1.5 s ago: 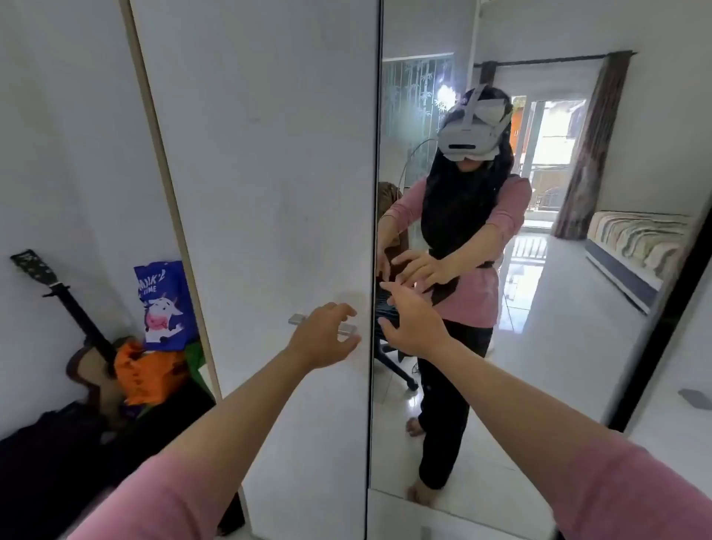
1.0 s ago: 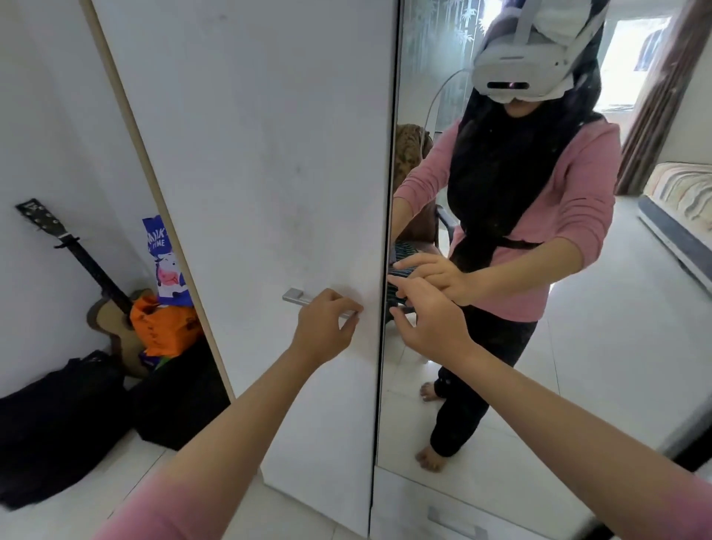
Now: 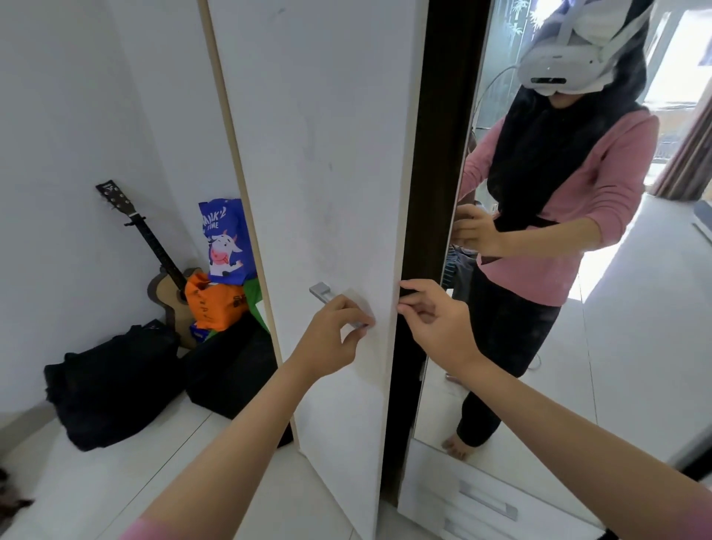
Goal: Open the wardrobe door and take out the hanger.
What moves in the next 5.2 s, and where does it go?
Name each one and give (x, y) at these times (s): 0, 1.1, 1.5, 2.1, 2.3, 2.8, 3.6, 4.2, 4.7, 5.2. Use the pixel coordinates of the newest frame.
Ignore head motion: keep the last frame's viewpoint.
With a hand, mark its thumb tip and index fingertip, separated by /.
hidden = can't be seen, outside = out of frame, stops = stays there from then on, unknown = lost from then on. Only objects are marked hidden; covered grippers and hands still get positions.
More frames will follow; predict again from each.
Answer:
white wardrobe door: (328, 239) (126, 160) (119, 135) (122, 131) (122, 136) outside stops
blue plastic hanger: hidden outside outside outside outside outside outside (314, 3) outside outside
left hand: (362, 330)/(373, 322) outside outside outside outside (73, 133)/(46, 94) (283, 23)/outside (271, 20)/(273, 6) (265, 11)/outside outside
right hand: (400, 306)/(400, 282) (63, 230)/(34, 164) (24, 209)/(6, 97) (34, 203)/(5, 105) (35, 201)/(3, 105) (131, 117)/(126, 63) (300, 33)/outside (300, 42)/outside (299, 32)/outside (290, 15)/outside

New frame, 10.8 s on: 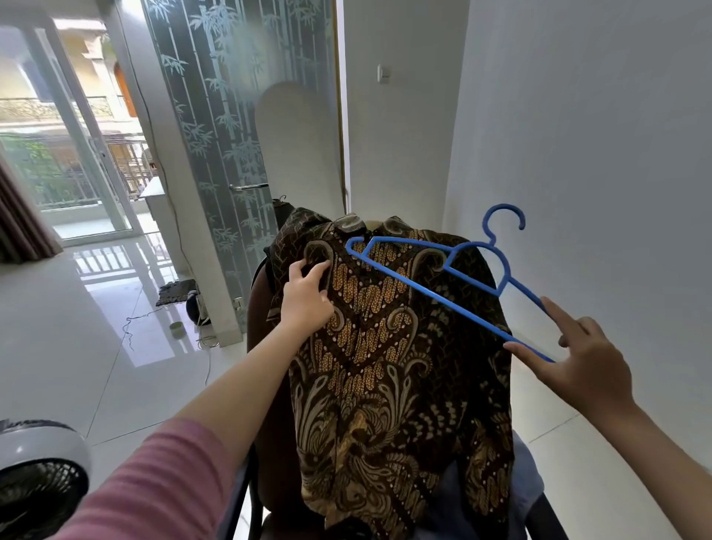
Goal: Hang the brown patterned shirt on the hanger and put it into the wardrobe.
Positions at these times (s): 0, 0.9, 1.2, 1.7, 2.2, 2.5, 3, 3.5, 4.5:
blue plastic hanger: (472, 285) (462, 288) (495, 290) (502, 293) (494, 293) (471, 277) (408, 260) (426, 290) (391, 319)
brown patterned shirt: (395, 367) (387, 379) (390, 378) (388, 372) (391, 367) (385, 368) (379, 372) (380, 422) (345, 449)
left hand: (324, 290)/(326, 260) (338, 282)/(342, 262) (352, 270)/(359, 245) (355, 245)/(356, 226) (350, 238)/(342, 229) (336, 244)/(338, 217) (391, 218)/(395, 205) (430, 261)/(436, 247) (363, 275)/(408, 242)
right hand: (510, 348)/(536, 307) (490, 357)/(521, 311) (532, 355)/(558, 316) (539, 360)/(563, 323) (535, 358)/(559, 321) (516, 342)/(545, 297) (458, 328)/(498, 261) (478, 378)/(522, 300) (459, 383)/(493, 297)

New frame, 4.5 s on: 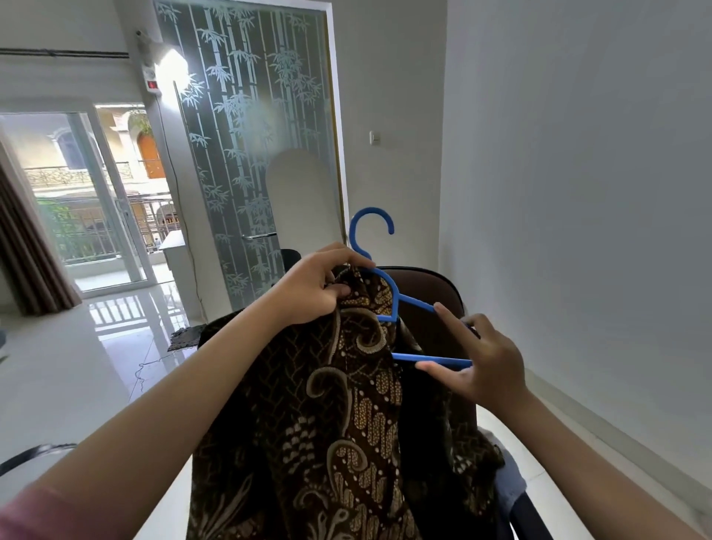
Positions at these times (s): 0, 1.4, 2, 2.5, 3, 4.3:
brown patterned shirt: (339, 423) (329, 445) (332, 451) (334, 443) (355, 446) (362, 460)
left hand: (347, 289)/(375, 265) (317, 294)/(347, 271) (318, 307)/(347, 283) (305, 310)/(333, 288) (317, 308)/(352, 295) (318, 311)/(358, 283)
right hand: (418, 364)/(439, 303) (403, 384)/(399, 359) (403, 371)/(408, 341) (464, 377)/(456, 369) (512, 350)/(506, 340) (529, 368)/(510, 336)

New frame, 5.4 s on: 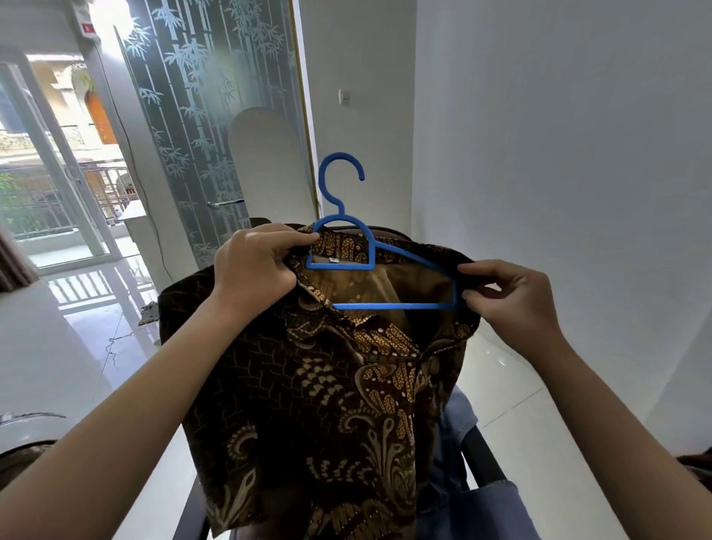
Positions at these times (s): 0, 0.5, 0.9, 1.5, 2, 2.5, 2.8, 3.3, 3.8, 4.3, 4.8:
blue plastic hanger: (340, 267) (347, 253) (378, 270) (421, 247) (429, 248) (438, 175) (450, 138) (434, 137) (417, 162) (367, 156) (160, 69)
brown patterned shirt: (323, 395) (342, 388) (364, 387) (380, 369) (391, 365) (410, 321) (415, 293) (395, 298) (398, 293) (345, 336) (127, 526)
left hand: (281, 263)/(316, 233) (285, 254)/(318, 218) (325, 263)/(349, 239) (295, 282)/(320, 243) (284, 275)/(313, 245) (258, 230)/(283, 179) (254, 201)/(285, 146) (282, 194)/(302, 168) (291, 217)/(308, 185) (214, 230)/(223, 198) outside
right hand: (465, 292)/(459, 268) (418, 328)/(416, 302) (416, 246)/(423, 240) (428, 208)/(421, 196) (414, 200)/(403, 183) (425, 119)/(418, 98) (438, 78)/(427, 60) (419, 78)/(409, 63) (400, 158)/(396, 114) (322, 179)/(336, 94) (152, 137)/outside

